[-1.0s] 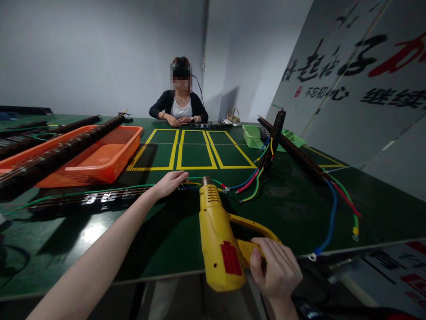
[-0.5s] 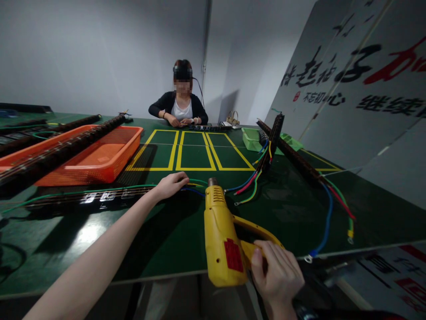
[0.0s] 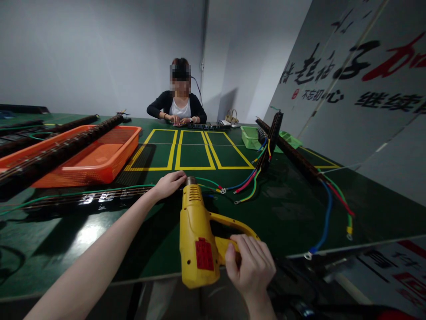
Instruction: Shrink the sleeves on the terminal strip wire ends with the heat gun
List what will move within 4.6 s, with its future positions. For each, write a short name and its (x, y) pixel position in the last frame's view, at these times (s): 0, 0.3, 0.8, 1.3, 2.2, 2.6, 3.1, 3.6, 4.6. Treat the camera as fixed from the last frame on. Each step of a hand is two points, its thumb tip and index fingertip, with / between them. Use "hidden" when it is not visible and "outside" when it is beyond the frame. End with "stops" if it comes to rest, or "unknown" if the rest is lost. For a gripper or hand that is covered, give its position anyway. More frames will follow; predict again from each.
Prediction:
yellow heat gun: (198, 238) (214, 234) (230, 228) (202, 239) (203, 242) (229, 233) (204, 238) (198, 241) (236, 217)
left hand: (187, 177)/(186, 182) (188, 177)/(187, 183) (187, 177)/(186, 182) (188, 175)/(187, 182) (187, 182)/(193, 179) (188, 181)/(194, 177) (190, 176)/(194, 178) (188, 172)/(193, 175) (191, 195)/(198, 183)
right hand: (233, 244)/(229, 240) (248, 240)/(244, 239) (263, 238)/(260, 238) (236, 243)/(233, 242) (239, 245)/(234, 241) (264, 243)/(259, 240) (239, 243)/(235, 240) (233, 244)/(230, 241) (265, 222)/(265, 230)

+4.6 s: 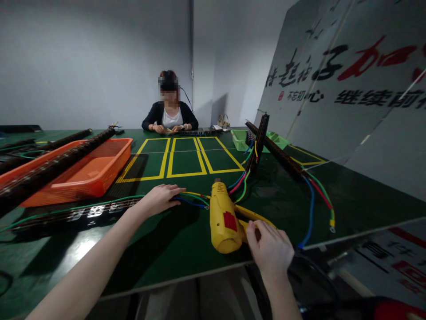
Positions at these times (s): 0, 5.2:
black terminal strip with long green wire: (93, 213) (242, 138)
right hand: (251, 221)/(253, 230) (239, 141)/(238, 144)

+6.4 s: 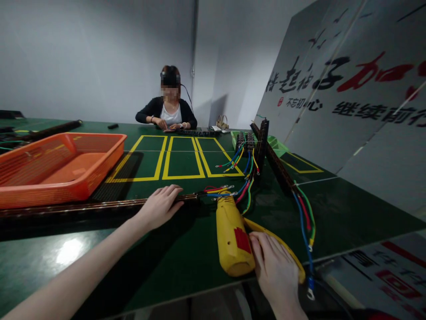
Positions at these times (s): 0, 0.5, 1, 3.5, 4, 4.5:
yellow heat gun: (233, 236) (235, 243) (230, 245) (214, 257) (217, 242) (213, 239)
long black terminal strip with three short wires: (87, 213) (84, 205) (83, 204) (137, 199) stops
long black terminal strip with thick wires: (276, 162) (276, 162) (276, 162) (276, 162) (278, 173) (281, 174)
left hand: (181, 201)/(181, 193) (168, 199)/(161, 197) (168, 198)/(161, 194) unknown
right hand: (254, 241)/(250, 239) (256, 249)/(255, 245) (255, 251)/(250, 247) (275, 266)/(274, 251) (311, 267)/(312, 284) (287, 252)/(305, 269)

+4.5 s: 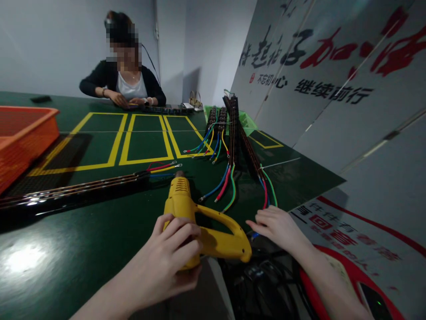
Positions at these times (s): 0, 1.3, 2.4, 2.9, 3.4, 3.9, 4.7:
yellow heat gun: (182, 220) (181, 219) (180, 218) (167, 232) (160, 243) (194, 234) (176, 243)
long black terminal strip with three short wires: (67, 196) (67, 196) (67, 196) (45, 198) (41, 198) (31, 203) (15, 207)
long black terminal strip with thick wires: (247, 148) (246, 127) (244, 133) stops
black terminal strip with four colored wires: (234, 126) (225, 118) (227, 124) stops
left hand: (200, 261)/(203, 250) (200, 258)/(203, 249) (205, 262)/(208, 235) (147, 170)/(146, 169) (145, 170)/(142, 175) (146, 174)/(145, 178) (147, 173)/(146, 177)
right hand: (249, 219)/(263, 230) (265, 146)/(271, 141) (230, 212)/(224, 195) (169, 286)/(195, 226) (207, 251)/(191, 233) (230, 247)/(219, 227) (222, 256)/(203, 234)

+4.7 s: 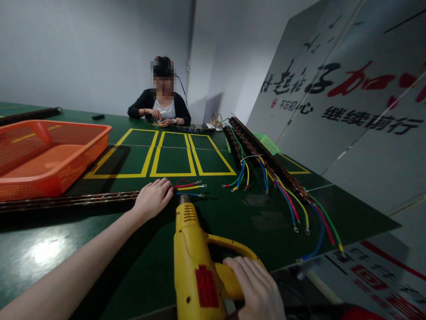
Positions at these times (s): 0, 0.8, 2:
yellow heat gun: (196, 265) (201, 260) (222, 249)
right hand: (246, 293)/(226, 262) (240, 287)/(232, 264) (255, 276)/(249, 254)

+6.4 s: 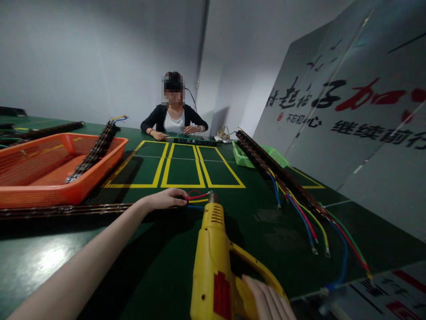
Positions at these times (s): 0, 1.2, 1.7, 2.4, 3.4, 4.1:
yellow heat gun: hidden (213, 263) (213, 262) (211, 261) hidden (185, 283)
long black terminal strip with three short wires: (83, 212) (71, 212) (73, 213) (73, 212) (83, 213) (89, 211)
left hand: (190, 203)/(190, 203) (190, 203)/(190, 203) (190, 203)/(189, 203) (191, 202)/(189, 203) (179, 212)/(180, 196) (99, 215)/(103, 206)

